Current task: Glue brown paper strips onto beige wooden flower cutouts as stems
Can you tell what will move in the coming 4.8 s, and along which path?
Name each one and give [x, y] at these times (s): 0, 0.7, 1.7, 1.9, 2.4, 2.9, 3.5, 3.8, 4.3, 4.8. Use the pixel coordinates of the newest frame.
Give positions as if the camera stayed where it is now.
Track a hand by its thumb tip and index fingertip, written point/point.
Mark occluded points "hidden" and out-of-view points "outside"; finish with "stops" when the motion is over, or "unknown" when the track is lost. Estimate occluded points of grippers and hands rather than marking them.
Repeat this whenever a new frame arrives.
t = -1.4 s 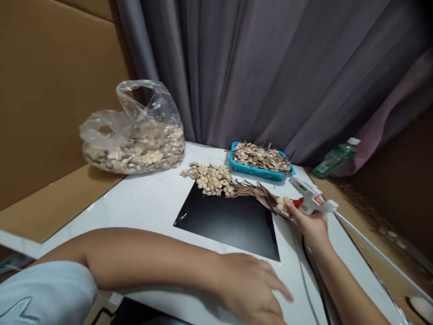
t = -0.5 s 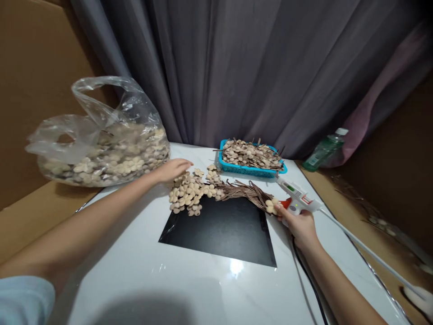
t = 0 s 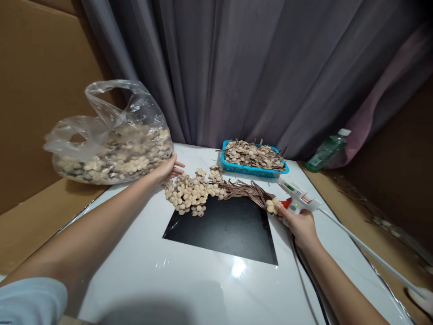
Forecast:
white hot glue gun: [299, 199] [297, 197] [297, 198] [298, 198] [298, 196] [302, 198] [299, 199] [299, 199] [299, 199] [247, 204]
beige flower cutout: [273, 206] [272, 204] [272, 205] [272, 205] [273, 205] [275, 203] [273, 204] [273, 204] [272, 206] [227, 226]
left hand: [180, 153]/[187, 169] [217, 174]/[218, 171] [219, 182]/[221, 178] [213, 179]/[214, 175] [230, 190]/[227, 184] [240, 186]/[239, 182] [217, 189]/[217, 182] [204, 164]/[200, 166] [186, 158]/[192, 167] [228, 224]/[223, 225]
right hand: [276, 203]/[283, 204] [275, 202]/[281, 204] [276, 202]/[281, 202] [275, 202]/[282, 203] [276, 202]/[281, 205] [279, 200]/[284, 202] [277, 202]/[282, 203] [276, 203]/[281, 204] [273, 203]/[279, 207] [227, 223]/[234, 219]

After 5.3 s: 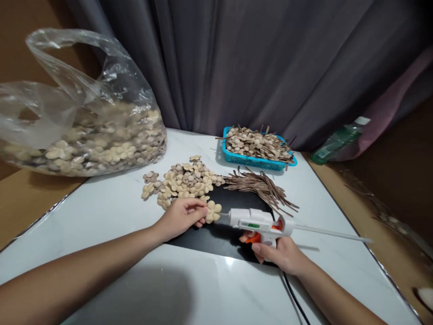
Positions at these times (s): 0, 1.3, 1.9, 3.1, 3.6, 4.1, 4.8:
white hot glue gun: [260, 225] [250, 236] [250, 237] [252, 235] stops
beige flower cutout: [213, 212] [210, 210] [210, 209] [209, 208] [207, 205] [208, 208] [210, 213]
left hand: [210, 211]/[210, 210] [207, 207]/[208, 208] [206, 208]/[207, 208] [205, 206]/[206, 206] [202, 202]/[204, 204] [204, 205]/[204, 206] [207, 210]/[208, 213]
right hand: [253, 245]/[244, 239] [246, 244]/[246, 252] [246, 245]/[248, 256] [247, 244]/[251, 256] [246, 243]/[250, 256] [246, 243]/[247, 253] [247, 242]/[242, 244]

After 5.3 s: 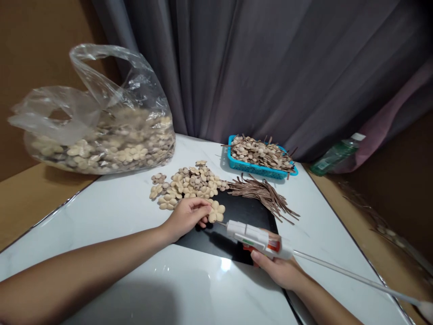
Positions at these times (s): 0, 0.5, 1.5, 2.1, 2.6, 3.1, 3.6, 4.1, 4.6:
white hot glue gun: [257, 240] [259, 240] [265, 255] stops
beige flower cutout: [216, 212] [216, 205] [219, 208] [210, 186] [211, 191] [228, 237] stops
small bunch of brown paper strips: hidden hidden hidden [239, 205] [230, 212] [220, 209] [219, 213] [220, 215] [225, 209]
left hand: [213, 209]/[212, 211] [212, 203]/[212, 202] [216, 205]/[215, 206] [208, 189]/[203, 191] [209, 194]/[208, 192] [221, 230]/[222, 231] [220, 231]/[220, 233] stops
right hand: [250, 251]/[249, 252] [261, 242]/[275, 262] [260, 195]/[255, 193] [243, 189]/[237, 192] [231, 196]/[232, 199] [221, 204]/[220, 208] [222, 210]/[221, 214] [223, 208]/[224, 214] [230, 200]/[232, 206]

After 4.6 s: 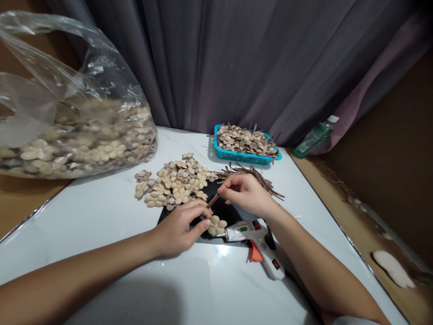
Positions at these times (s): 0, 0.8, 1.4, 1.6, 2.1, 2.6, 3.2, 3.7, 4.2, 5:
beige flower cutout: [217, 226] [217, 236] [217, 236] [217, 236] [218, 233] [218, 231] [218, 230] [216, 226] [216, 227] [208, 210]
small bunch of brown paper strips: [214, 200] [217, 200] [219, 199] [218, 200] [218, 200] [219, 201] [219, 203] [219, 199] [218, 199] [218, 190]
left hand: [208, 222]/[211, 224] [206, 232]/[213, 234] [207, 233]/[213, 233] [207, 233]/[214, 233] [207, 229]/[213, 228] [207, 227]/[212, 228] [207, 227]/[212, 227] [207, 222]/[210, 223] [206, 224]/[210, 224] [208, 206]/[203, 212]
right hand: [218, 190]/[220, 196] [225, 184]/[229, 189] [224, 182]/[230, 187] [223, 182]/[230, 188] [223, 186]/[230, 188] [226, 183]/[231, 182] [226, 192]/[236, 181] [230, 186]/[240, 180] [226, 185]/[226, 194] [223, 183]/[225, 188]

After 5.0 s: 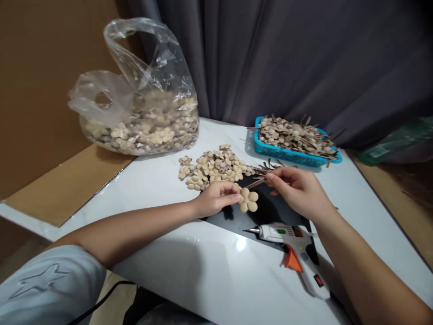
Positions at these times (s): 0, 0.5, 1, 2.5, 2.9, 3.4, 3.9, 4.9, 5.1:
small bunch of brown paper strips: [258, 182] [279, 187] [246, 214] [239, 213] [240, 218] [246, 208] [246, 211] [245, 213] [245, 191]
left hand: [250, 196]/[241, 201] [248, 199]/[245, 198] [245, 194]/[245, 194] [243, 196]/[245, 196] [245, 203]/[248, 201] [252, 215]/[250, 193] [254, 216]/[251, 191] [242, 207]/[251, 203] [245, 200]/[246, 197]
right hand: [266, 176]/[266, 182] [296, 181]/[298, 189] [260, 207]/[260, 213] [250, 203]/[249, 204] [247, 207]/[253, 190] [253, 197]/[261, 182] [253, 196]/[261, 181] [253, 195]/[251, 187] [255, 197]/[253, 188]

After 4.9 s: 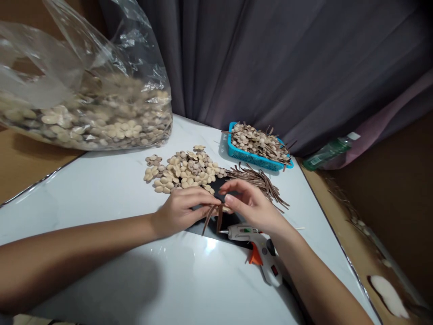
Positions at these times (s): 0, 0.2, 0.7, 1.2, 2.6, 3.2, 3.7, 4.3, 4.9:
beige flower cutout: [224, 208] [220, 202] [216, 206] [216, 207] [215, 206] [214, 208] [215, 208] stops
small bunch of brown paper strips: [215, 218] [216, 195] [216, 187] [216, 186] [217, 187] stops
left hand: [212, 212]/[222, 207] [216, 205]/[217, 201] [217, 200]/[215, 204] [214, 200]/[213, 207] [214, 199]/[213, 205] [211, 202]/[212, 205] [212, 205]/[208, 198] [215, 215]/[211, 203] [212, 202]/[214, 203]
right hand: [224, 200]/[222, 191] [226, 201]/[224, 192] [221, 208]/[229, 191] [218, 208]/[230, 193] [219, 204]/[231, 193] [219, 206]/[234, 195] [220, 207]/[233, 190] [223, 200]/[234, 192] [222, 203]/[243, 198]

